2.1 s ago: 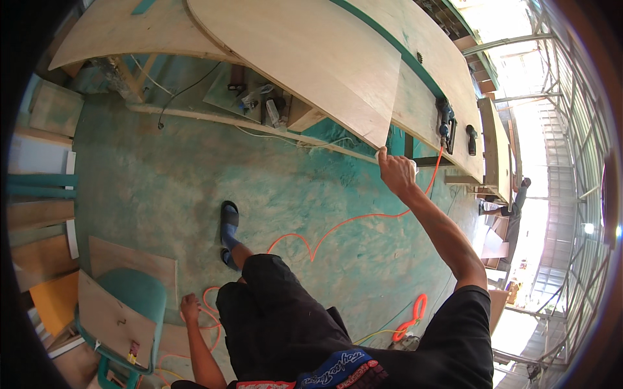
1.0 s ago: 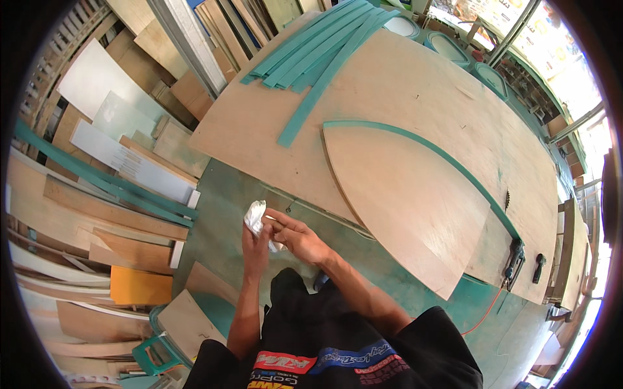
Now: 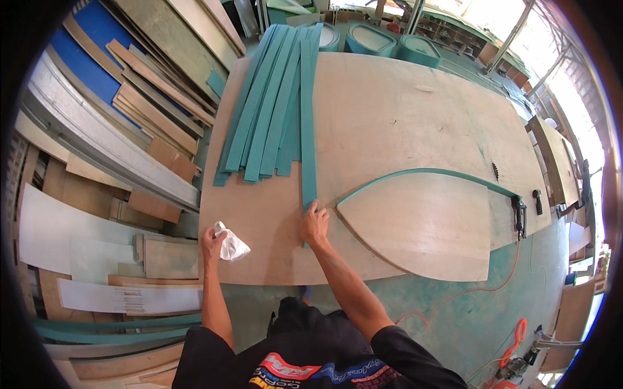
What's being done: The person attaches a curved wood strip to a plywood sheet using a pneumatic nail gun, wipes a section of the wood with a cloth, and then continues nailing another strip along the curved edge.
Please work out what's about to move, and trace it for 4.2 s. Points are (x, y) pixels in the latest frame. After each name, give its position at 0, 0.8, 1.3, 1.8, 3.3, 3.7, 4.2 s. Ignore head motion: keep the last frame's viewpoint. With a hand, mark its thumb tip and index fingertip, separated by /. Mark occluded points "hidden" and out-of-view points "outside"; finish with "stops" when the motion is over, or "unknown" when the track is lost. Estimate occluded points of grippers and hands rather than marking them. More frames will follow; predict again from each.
long teal wood strip: (308, 136) (344, 312) (402, 340) (426, 328) (399, 301) (391, 300) (392, 292)
blue pneumatic nail gun: (520, 214) (520, 214) (520, 214) (520, 214) (525, 230) (482, 213) (436, 207)
left hand: (227, 237)/(219, 233) (295, 218)/(279, 215) (301, 252)/(288, 247) (318, 268)/(313, 269) (361, 261)/(345, 261) (369, 259)/(355, 260) (375, 260)/(366, 261)
right hand: (300, 224)/(317, 208) outside/(384, 385) (439, 377)/(440, 370) (447, 359)/(447, 351) (528, 245)/(530, 241) (491, 228)/(491, 214) (442, 222)/(444, 210)

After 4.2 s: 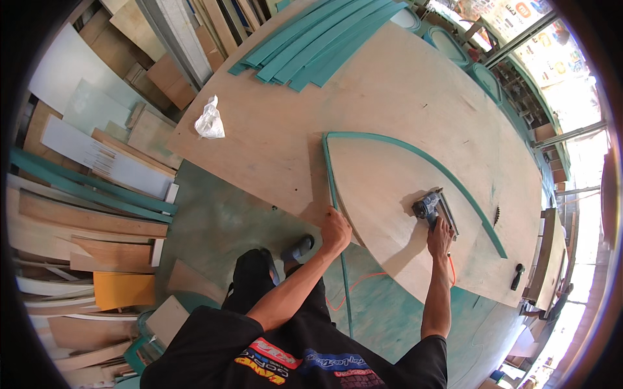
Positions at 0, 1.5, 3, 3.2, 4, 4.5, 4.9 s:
long teal wood strip: (342, 255) (331, 215) (340, 212) (339, 212) (336, 217) (324, 234) (329, 241)
left hand: (345, 219)/(335, 215) (329, 163)/(323, 160) (331, 146)/(327, 143) (329, 148)/(325, 144) (316, 135)/(316, 131) (308, 126)/(310, 124) (306, 125)/(307, 123)
right hand: (430, 228)/(438, 217) (336, 290)/(341, 277) (344, 297)/(346, 287) (343, 297)/(346, 289) (420, 304)/(423, 313) (438, 287)/(436, 290) (440, 286)/(432, 292)

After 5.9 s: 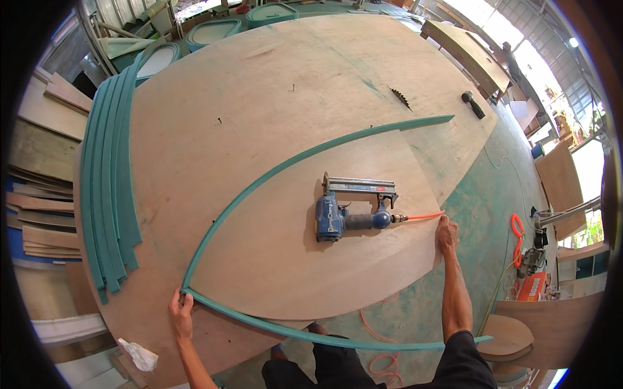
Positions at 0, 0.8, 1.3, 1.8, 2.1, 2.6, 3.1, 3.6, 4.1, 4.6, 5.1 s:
long teal wood strip: (321, 339) (352, 348) (358, 351) (360, 349) (367, 345) (365, 342) (365, 340) (315, 352) (311, 342) (310, 345) (309, 340)
pointed plywood panel with teal edging: (321, 233) (335, 241) (334, 241) (338, 240) (339, 241) (333, 238) (329, 240) (309, 267) stops
left hand: (189, 294)/(189, 284) (206, 337)/(203, 328) (212, 342)/(209, 334) (223, 347)/(218, 338) (226, 351)/(222, 343) (230, 352)/(224, 342) (234, 351)/(228, 340) (234, 346)/(228, 335) (237, 345)/(230, 334) stops
right hand: (445, 216)/(442, 223) (445, 199)/(444, 204) (443, 197)/(442, 199) (438, 190)/(438, 193) (437, 187)/(438, 193) (432, 185)/(434, 185) (430, 182)/(433, 180) (371, 341)/(365, 317) (373, 334)/(366, 327) (376, 340)/(365, 334) (375, 334)/(369, 328)

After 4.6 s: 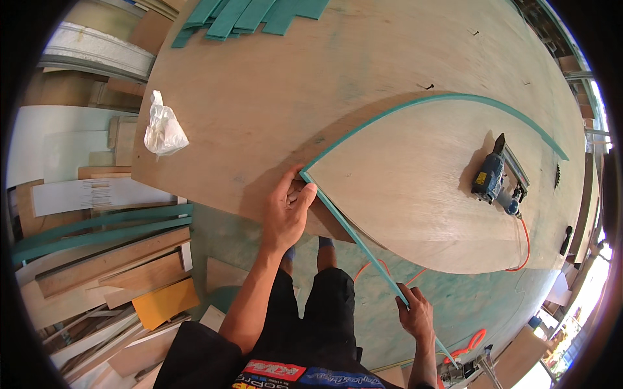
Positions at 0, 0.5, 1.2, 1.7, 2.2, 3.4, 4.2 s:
long teal wood strip: (368, 253) (371, 246) (382, 272) (388, 274) (398, 281) (397, 276) hidden
blue pneumatic nail gun: (498, 178) (498, 178) (498, 178) (494, 174) (537, 238) (402, 364) (231, 288)
left hand: (312, 185)/(309, 167) (316, 183)/(312, 168) (320, 179)/(321, 191) (320, 181)/(326, 201) (308, 171)/(312, 190) (294, 131)/(300, 156) (342, 169)/(349, 176)
right hand: (399, 300)/(399, 286) (405, 294)/(406, 284) (448, 275)/(453, 268) (486, 191)/(503, 158) (529, 246)/(542, 225) (399, 366)/(403, 356) (247, 312)/(263, 283)

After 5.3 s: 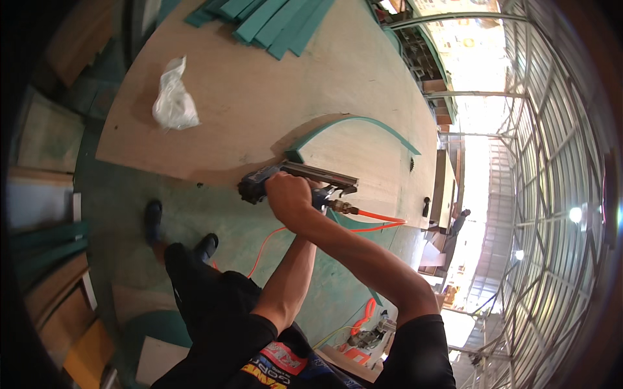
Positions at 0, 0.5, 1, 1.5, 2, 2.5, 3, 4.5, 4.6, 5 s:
long teal wood strip: (355, 230) (337, 226) (338, 223) (361, 278) (352, 262) (356, 270) (356, 273) (336, 224) (333, 223) (341, 235)
blue pneumatic nail gun: (292, 184) (292, 181) (294, 179) (295, 180) (299, 177) (302, 181) (301, 183) (314, 232) (321, 234) (339, 302)
left hand: (310, 172)/(305, 182) (312, 178)/(305, 189) (312, 175)/(305, 186) (314, 174)/(308, 187) (317, 174)/(311, 187) (320, 178)/(315, 194) (323, 181)/(317, 197) (317, 176)/(309, 191) (314, 174)/(305, 189) (306, 162)/(288, 160)
right hand: (283, 191)/(284, 187) (277, 188)/(280, 184) (281, 185)/(284, 178) (285, 185)/(288, 181) (291, 187)/(290, 180) (294, 189)/(298, 182) (293, 190)/(296, 183) (328, 251)/(328, 231) (334, 258)/(335, 236) (331, 310)/(333, 312)

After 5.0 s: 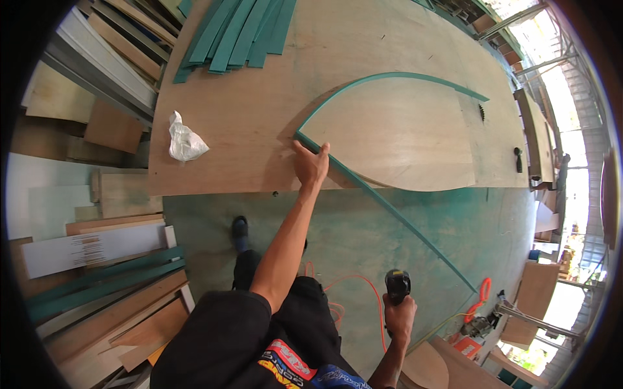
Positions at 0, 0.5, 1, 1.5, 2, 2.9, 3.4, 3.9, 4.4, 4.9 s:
long teal wood strip: (392, 209) (393, 211) (393, 212) (380, 204) stops
blue pneumatic nail gun: (397, 288) (365, 303) (353, 269) (328, 225) (261, 174) (255, 155) stops
left hand: (326, 144)/(311, 148) (313, 136)/(295, 126) (317, 135)/(295, 124) (314, 127)/(321, 104) (302, 127)/(312, 121) (301, 136)/(310, 122) stops
right hand: (386, 298)/(391, 300) (359, 309)/(363, 312) (347, 274)/(352, 278) (321, 220)/(322, 219) (278, 186)/(274, 171) (269, 172)/(268, 158) stops

